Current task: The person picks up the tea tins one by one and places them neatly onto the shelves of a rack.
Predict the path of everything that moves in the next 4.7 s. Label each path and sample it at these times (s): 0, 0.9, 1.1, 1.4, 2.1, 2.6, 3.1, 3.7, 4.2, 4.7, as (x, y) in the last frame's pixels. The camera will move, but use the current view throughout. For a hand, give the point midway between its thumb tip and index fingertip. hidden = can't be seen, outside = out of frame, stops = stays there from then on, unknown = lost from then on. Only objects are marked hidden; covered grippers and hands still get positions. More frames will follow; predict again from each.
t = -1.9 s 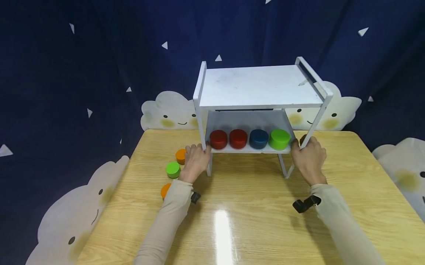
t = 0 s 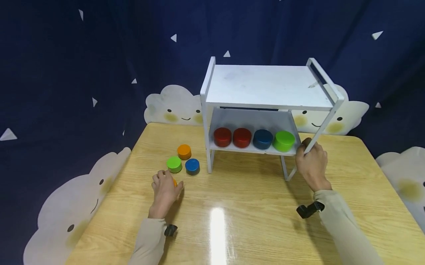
orange tea tin: (172, 184) (170, 184) (176, 182) (184, 179) (199, 173) (218, 164) (244, 148) (283, 121) (307, 103) hidden
left hand: (178, 178) (173, 183) (179, 181) (188, 178) (204, 171) (224, 161) (249, 146) (289, 120) (312, 104) unknown

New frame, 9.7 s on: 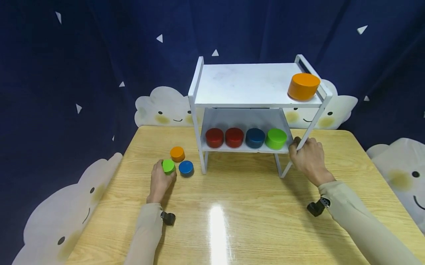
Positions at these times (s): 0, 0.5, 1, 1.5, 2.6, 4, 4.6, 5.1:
green tea tin: (169, 167) (168, 167) (168, 168) (169, 168) (175, 168) (194, 162) (209, 156) (222, 143)
left hand: (170, 167) (170, 167) (171, 167) (172, 168) (179, 166) (197, 161) (214, 155) (226, 141)

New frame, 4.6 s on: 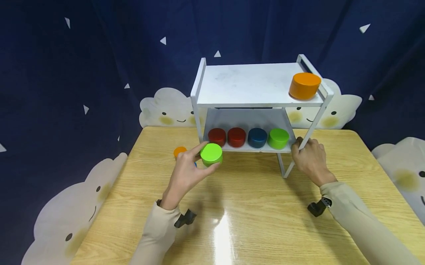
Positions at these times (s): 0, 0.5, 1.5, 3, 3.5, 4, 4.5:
green tea tin: (211, 155) (223, 142) (251, 92) (272, 87) stops
left hand: (217, 154) (228, 140) (258, 92) (278, 87) (278, 87) (269, 86) (254, 104)

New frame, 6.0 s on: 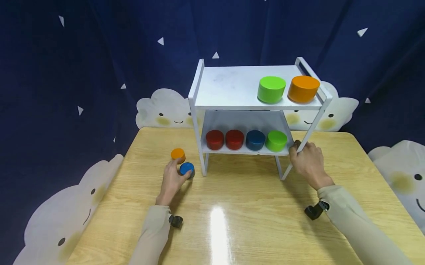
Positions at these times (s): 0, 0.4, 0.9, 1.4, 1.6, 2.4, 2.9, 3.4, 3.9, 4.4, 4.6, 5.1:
blue tea tin: (187, 171) (187, 170) (187, 170) (187, 171) (187, 170) (187, 171) (187, 172) (187, 169) (190, 164) stops
left hand: (188, 165) (191, 168) (191, 168) (191, 169) (191, 170) (191, 171) (192, 171) (192, 170) (196, 164) stops

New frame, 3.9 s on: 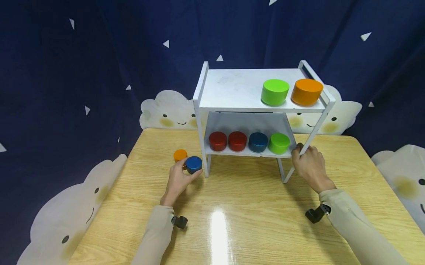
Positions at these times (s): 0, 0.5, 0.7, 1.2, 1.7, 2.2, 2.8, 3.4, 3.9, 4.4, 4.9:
blue tea tin: (193, 165) (194, 163) (194, 163) (194, 163) (201, 159) (210, 151) (223, 132) (238, 96) (241, 88) (241, 90) hidden
left hand: (199, 165) (200, 163) (200, 163) (200, 164) (209, 160) (217, 153) (230, 133) (247, 99) (248, 92) (248, 93) unknown

